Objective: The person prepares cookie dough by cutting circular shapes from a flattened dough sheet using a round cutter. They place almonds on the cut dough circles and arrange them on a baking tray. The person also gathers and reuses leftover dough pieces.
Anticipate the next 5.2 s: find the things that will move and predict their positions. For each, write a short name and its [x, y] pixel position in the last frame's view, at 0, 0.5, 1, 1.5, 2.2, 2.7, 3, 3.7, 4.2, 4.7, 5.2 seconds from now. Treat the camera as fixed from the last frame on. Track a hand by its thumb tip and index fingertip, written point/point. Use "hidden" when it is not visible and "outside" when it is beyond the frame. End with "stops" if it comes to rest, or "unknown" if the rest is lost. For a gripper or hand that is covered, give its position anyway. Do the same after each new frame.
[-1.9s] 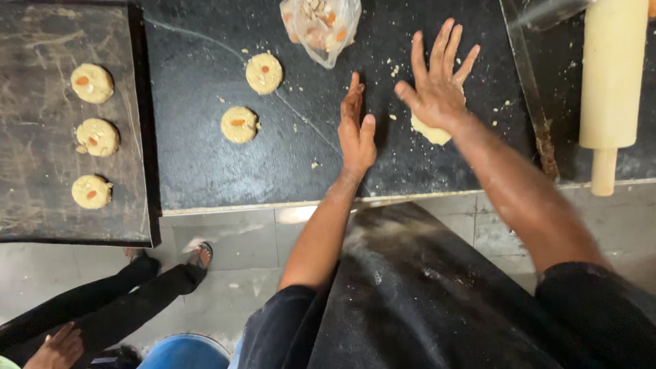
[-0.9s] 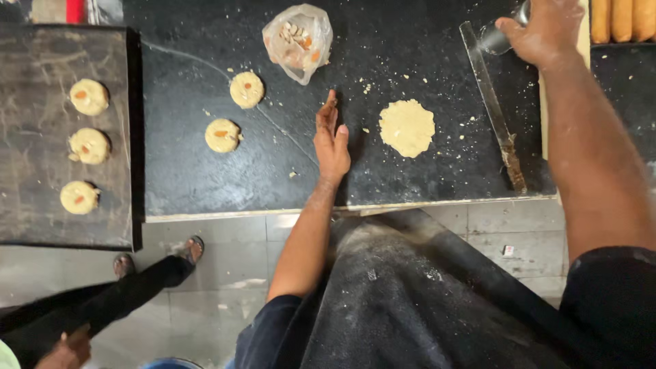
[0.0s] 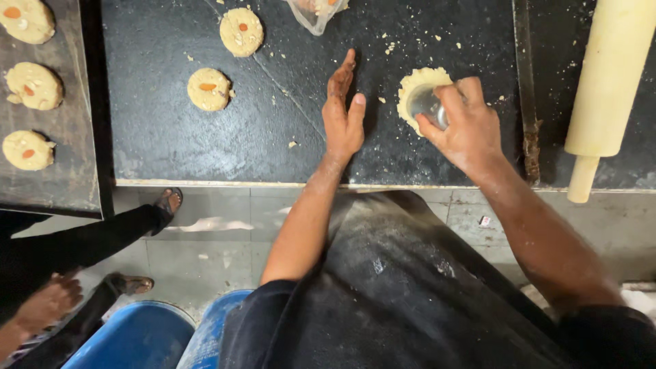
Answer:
piece of pale cookie dough: [418, 94] [418, 94] [418, 94] [418, 94] [418, 94] [418, 94] [418, 94] [418, 94] [418, 94] [418, 94] [467, 109]
steel cup used as round cutter: [428, 106] [438, 89] [540, 31] stops
long palette knife: [526, 87] [526, 87] [526, 87] [565, 91] [481, 169] [476, 183] [469, 169] [437, 101] [461, 130] [517, 114] [557, 84]
plain round dough cookie: hidden hidden [437, 98] [437, 98] [437, 98] [415, 128] [388, 132] [72, 137] outside stops
left hand: [360, 92]/[349, 61] [352, 90]/[345, 63] [362, 90]/[354, 62] [375, 79]/[372, 55] [387, 78]/[382, 54] [420, 113]/[415, 87] [402, 142]/[406, 124] [18, 129]/[36, 122] outside [360, 136]/[349, 102] [481, 112]/[481, 85]
right hand: [418, 120]/[437, 94] [442, 97]/[458, 67] [520, 85]/[560, 65] [515, 135]/[532, 105] [467, 196]/[469, 175] [467, 198]/[471, 181] [472, 180]/[474, 165] [448, 157]/[461, 141] [456, 187]/[475, 171] [517, 154]/[537, 134] [445, 181]/[497, 120]

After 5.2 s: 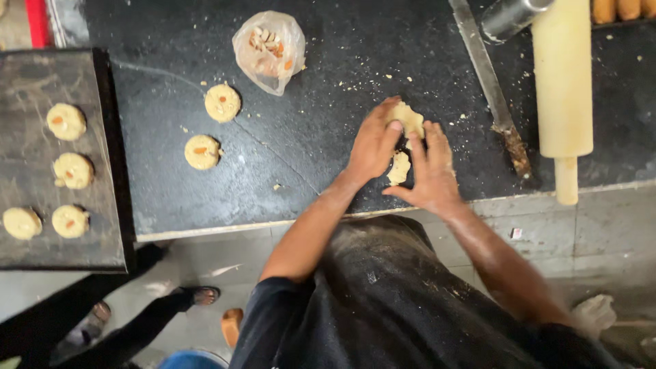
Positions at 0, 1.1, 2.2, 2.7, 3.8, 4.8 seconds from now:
piece of pale cookie dough: [406, 123] [368, 81] hidden [412, 140] [381, 109] hidden
left hand: [395, 124]/[396, 101] [289, 142]/[299, 122] [296, 133]/[303, 114] [317, 133]/[326, 121] [304, 107]/[286, 94] [70, 77]/[7, 38]
right hand: [384, 189]/[415, 129] [342, 75]/[342, 72] [357, 130]/[365, 119] [398, 134]/[387, 116] [372, 92]/[365, 81] [214, 36]/[206, 30]

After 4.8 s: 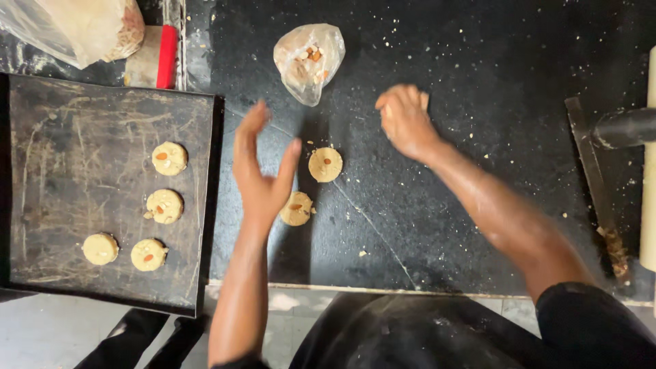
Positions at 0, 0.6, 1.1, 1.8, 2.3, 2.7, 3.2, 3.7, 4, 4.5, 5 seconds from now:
piece of pale cookie dough: hidden hidden hidden hidden [515, 219] [501, 213] [524, 209] [501, 211] [500, 216] [509, 194] [509, 194]
left hand: [296, 143]/[262, 110] [377, 211]/[371, 193] [471, 208]/[465, 184] [465, 276]/[456, 242] [414, 243]/[421, 217] [417, 234]/[423, 210] [417, 223]/[424, 205] [456, 219]/[459, 189] [478, 230]/[468, 194] [513, 238]/[474, 199] [460, 222]/[451, 197]
right hand: [384, 106]/[379, 101] [437, 199]/[444, 194] [492, 214]/[496, 209] [521, 175]/[523, 171] [500, 217]/[508, 189] [479, 207]/[479, 203] [556, 181]/[580, 139] [484, 157]/[519, 118] [483, 170]/[514, 127] [547, 154]/[558, 112] [649, 169]/outside

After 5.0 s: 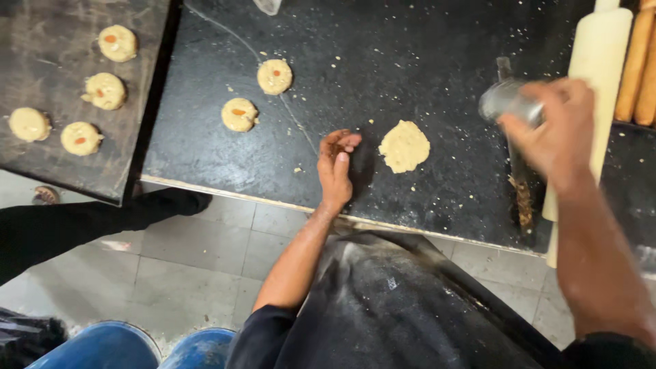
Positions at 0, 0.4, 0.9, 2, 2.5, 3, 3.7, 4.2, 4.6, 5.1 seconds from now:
steel cup used as round cutter: [511, 104] [418, 154] [413, 150] [491, 94] stops
long palette knife: [517, 159] [517, 159] [517, 159] [511, 135] [463, 227] [439, 215] [456, 180] [405, 207] [446, 185] [494, 170]
plain round dough cookie: hidden hidden hidden [414, 151] [414, 151] [410, 155] [330, 159] [343, 159] [338, 157] [333, 180]
left hand: [345, 151]/[346, 130] [345, 153]/[345, 134] [341, 152]/[345, 134] [357, 150]/[356, 136] [356, 146]/[360, 136] [361, 141]/[363, 132] [339, 160]/[331, 146] [339, 154]/[338, 139] [338, 154]/[335, 137] [333, 175]/[316, 149]
right hand: [508, 126]/[525, 101] [413, 170]/[415, 143] [404, 161]/[412, 136] [506, 195]/[517, 174] [473, 284]/[476, 264] [445, 251]/[447, 234] [477, 227]/[482, 214] [450, 243]/[445, 241] [472, 233]/[476, 221] [413, 217]/[434, 165]

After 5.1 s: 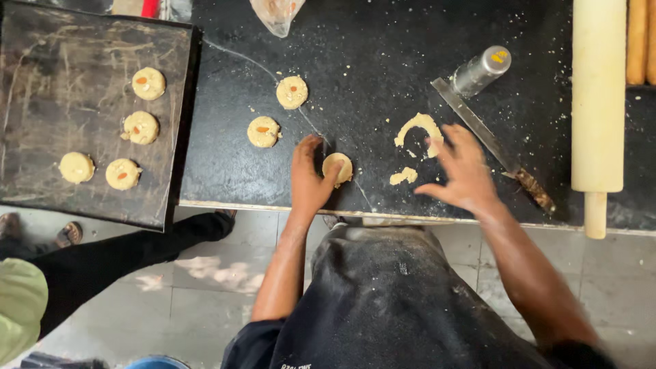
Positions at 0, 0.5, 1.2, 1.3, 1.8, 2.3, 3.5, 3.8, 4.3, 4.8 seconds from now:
piece of pale cookie dough: [421, 127] [393, 127] hidden hidden hidden hidden [317, 77] [311, 89] [301, 110] [301, 110]
almond-topped dough cookie: [292, 92] [292, 92] [292, 92] [292, 92] [292, 92] [292, 92] [292, 92] [288, 81] [268, 78] [62, 126]
almond-topped dough cookie: [263, 131] [263, 131] [263, 131] [263, 131] [263, 131] [263, 131] [263, 131] [263, 131] [263, 131] [252, 138]
left hand: [336, 162]/[318, 140] [303, 164]/[297, 150] [364, 120]/[403, 123] [364, 117]/[397, 127] [363, 111]/[404, 115] [286, 142]/[307, 137] [228, 142]/[219, 126] [225, 154]/[200, 135] [193, 179]/[183, 163] [66, 191]/outside
right hand: [418, 192]/[429, 140] [392, 148]/[386, 130] [389, 157]/[382, 131] [388, 175]/[386, 124] [401, 137]/[404, 124] [394, 157]/[387, 137] [317, 82]/[328, 36] [295, 87]/[288, 57] [273, 93]/[256, 68] [78, 145]/[42, 125]

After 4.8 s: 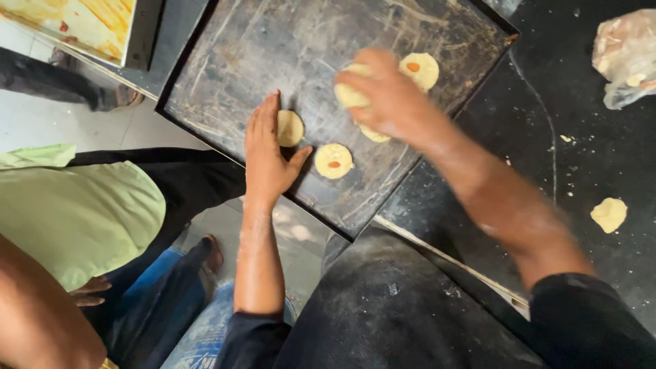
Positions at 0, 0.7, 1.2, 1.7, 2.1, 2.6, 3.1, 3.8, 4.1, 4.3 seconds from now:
piece of pale cookie dough: [609, 214] [609, 214] [609, 214] [609, 214] [609, 214] [600, 196] [533, 175] [466, 180] [452, 190] [441, 190]
almond-topped dough cookie: [353, 88] [335, 87] stops
almond-topped dough cookie: [502, 187] [495, 201] [463, 145] [372, 38] stops
left hand: [308, 149]/[272, 100] [311, 151]/[289, 118] [311, 156]/[294, 131] [328, 177]/[316, 153] [471, 206]/[477, 192] [510, 182]/[516, 168] [405, 209]/[402, 196] [449, 155]/[471, 144] [451, 155]/[447, 184] [444, 177]/[444, 173]
right hand: [352, 114]/[338, 78] [479, 223]/[479, 192] [459, 169]/[451, 139] [379, 112]/[367, 79] [570, 251]/[590, 241] [565, 198]/[584, 178] [519, 184]/[514, 167] [486, 199]/[491, 172] [515, 191]/[521, 175] [461, 162]/[466, 144]

